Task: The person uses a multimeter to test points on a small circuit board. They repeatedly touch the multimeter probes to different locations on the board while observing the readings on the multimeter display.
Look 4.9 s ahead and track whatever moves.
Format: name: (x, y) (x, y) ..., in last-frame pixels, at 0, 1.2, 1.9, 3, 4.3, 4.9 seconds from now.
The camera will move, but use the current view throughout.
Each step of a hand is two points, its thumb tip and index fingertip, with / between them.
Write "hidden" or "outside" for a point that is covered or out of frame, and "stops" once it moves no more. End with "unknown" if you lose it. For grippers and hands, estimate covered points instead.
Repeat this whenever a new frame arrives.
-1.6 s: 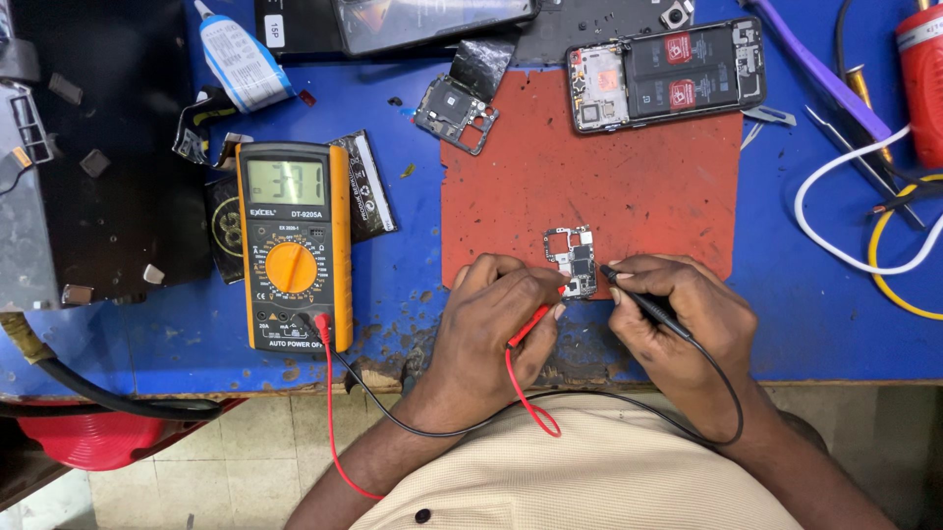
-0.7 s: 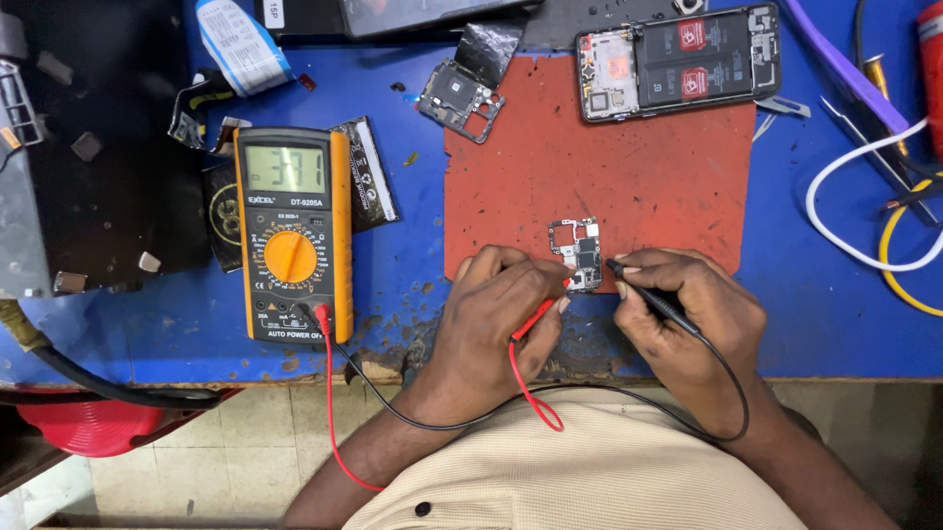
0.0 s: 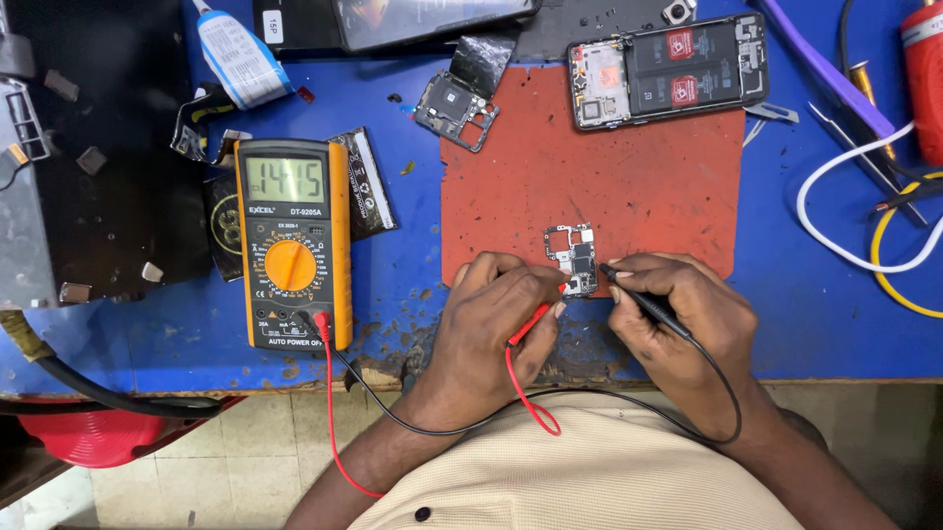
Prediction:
black multimeter probe: (645, 302) (648, 305) (649, 304) (648, 306) (661, 294) (673, 289)
right hand: (614, 287)/(636, 284) (614, 287)/(638, 286) (614, 288)/(637, 285) (616, 289)/(636, 285) (631, 283)/(646, 271) (642, 286)/(672, 301)

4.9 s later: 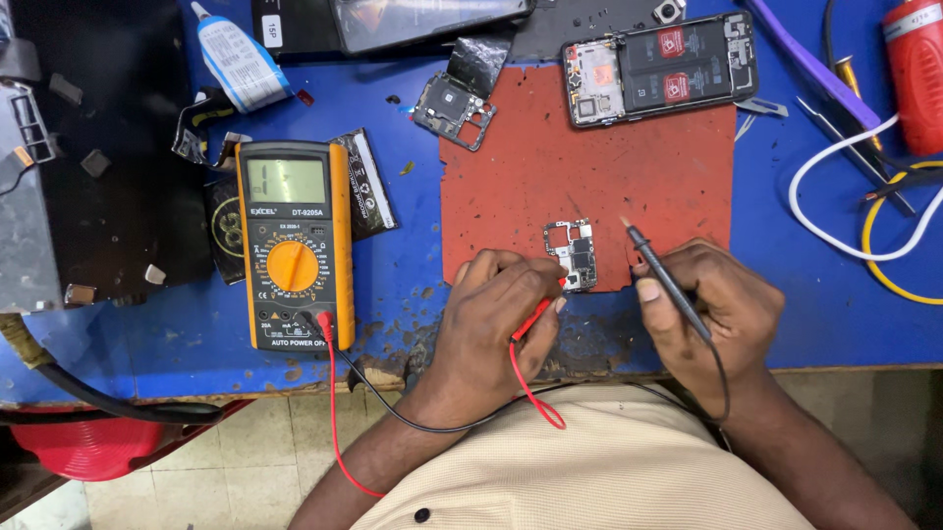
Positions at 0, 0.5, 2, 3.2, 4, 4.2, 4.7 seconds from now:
black multimeter probe: (667, 281) (647, 254) (639, 283) (637, 285) stops
right hand: (637, 279)/(666, 293) (648, 272)/(655, 239) (599, 272)/(610, 254) (603, 277)/(610, 261) stops

